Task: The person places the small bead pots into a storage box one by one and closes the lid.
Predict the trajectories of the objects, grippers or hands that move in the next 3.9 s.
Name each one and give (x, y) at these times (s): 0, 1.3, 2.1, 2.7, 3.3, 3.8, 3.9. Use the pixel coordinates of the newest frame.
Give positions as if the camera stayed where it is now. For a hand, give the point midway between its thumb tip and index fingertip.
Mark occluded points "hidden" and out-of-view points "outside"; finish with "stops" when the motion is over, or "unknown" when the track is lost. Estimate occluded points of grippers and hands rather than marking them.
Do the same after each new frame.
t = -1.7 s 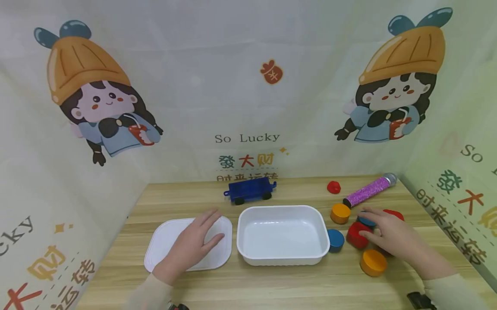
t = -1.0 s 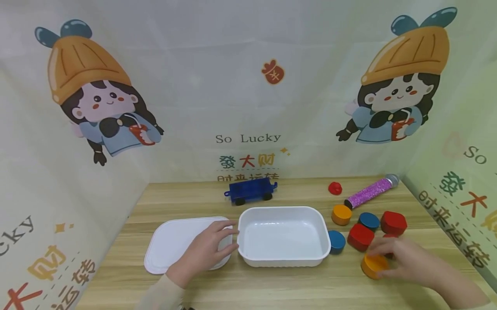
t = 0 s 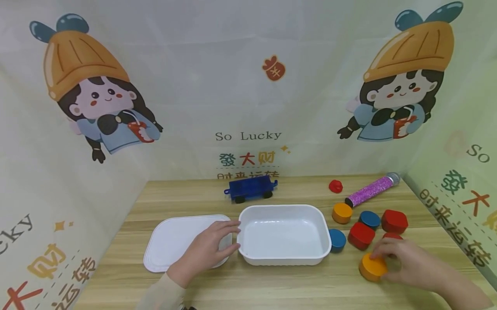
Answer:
round orange bead pot: (373, 268) (296, 225) (256, 224) stops
right hand: (358, 262) (288, 221) (250, 220) (249, 221) (265, 221) (298, 215) (304, 214)

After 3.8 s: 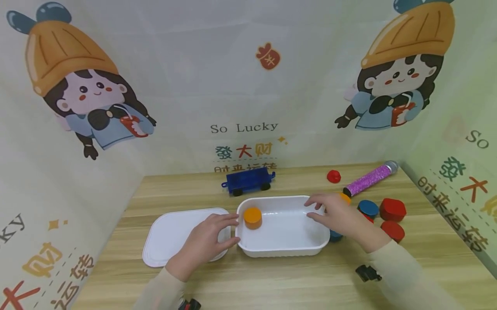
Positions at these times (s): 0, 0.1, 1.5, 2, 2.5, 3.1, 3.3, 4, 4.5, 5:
round blue bead pot: (335, 235) (335, 235) (336, 227) (343, 224) (326, 213) (282, 228) (272, 231) (252, 239) stops
right hand: (296, 208) (301, 206) (324, 227) (332, 222) (316, 214) (275, 226) (265, 229) (248, 235) (248, 235) (278, 222)

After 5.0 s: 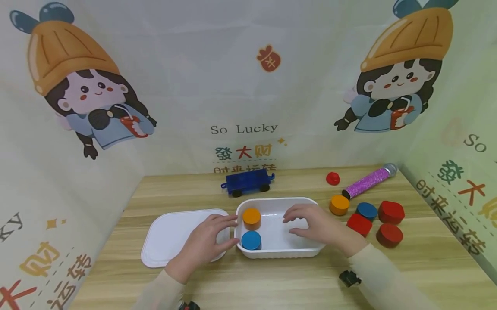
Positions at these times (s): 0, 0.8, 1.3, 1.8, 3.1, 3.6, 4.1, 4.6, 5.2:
square red bead pot: (359, 225) (359, 225) (359, 227) (358, 227) (317, 210) (282, 217) (272, 221) stops
right hand: (277, 223) (329, 214) (344, 221) (344, 225) (309, 209) (274, 216) (265, 217) (265, 215) (285, 216)

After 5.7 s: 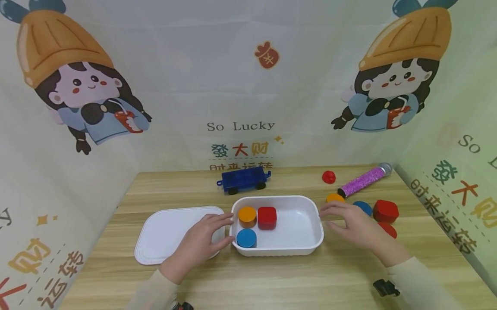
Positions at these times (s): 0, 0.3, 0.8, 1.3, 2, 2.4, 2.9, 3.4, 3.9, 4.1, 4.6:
round red bead pot: (388, 231) (388, 231) (388, 231) (383, 233) (347, 222) (306, 225) (277, 235) (269, 237) stops
right hand: (312, 215) (334, 217) (362, 224) (367, 229) (335, 220) (297, 223) (270, 232) (263, 234) (263, 233) (269, 228) (306, 212)

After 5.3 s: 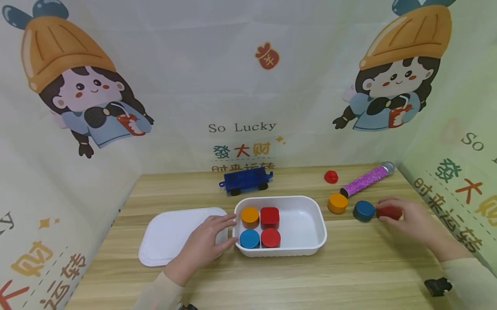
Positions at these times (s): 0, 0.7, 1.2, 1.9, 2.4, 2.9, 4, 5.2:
square red bead pot: (389, 211) (389, 210) (390, 213) (367, 210) (328, 212) (300, 229) (292, 236) (292, 236)
right hand: (363, 209) (372, 208) (376, 209) (355, 210) (320, 212) (294, 226) (296, 220) (325, 201)

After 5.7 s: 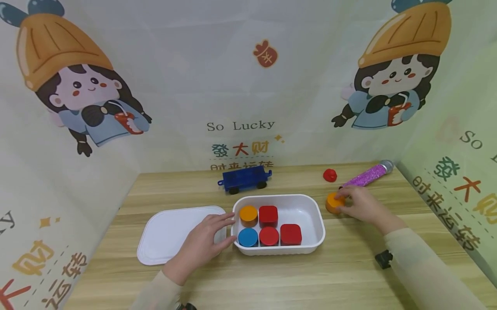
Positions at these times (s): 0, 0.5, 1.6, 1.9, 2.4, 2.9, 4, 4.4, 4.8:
round orange bead pot: (335, 203) (327, 199) (292, 212) stops
right hand: (323, 200) (316, 197) (285, 209) (281, 211) (292, 205) (329, 202) (349, 205) (347, 206) (337, 206)

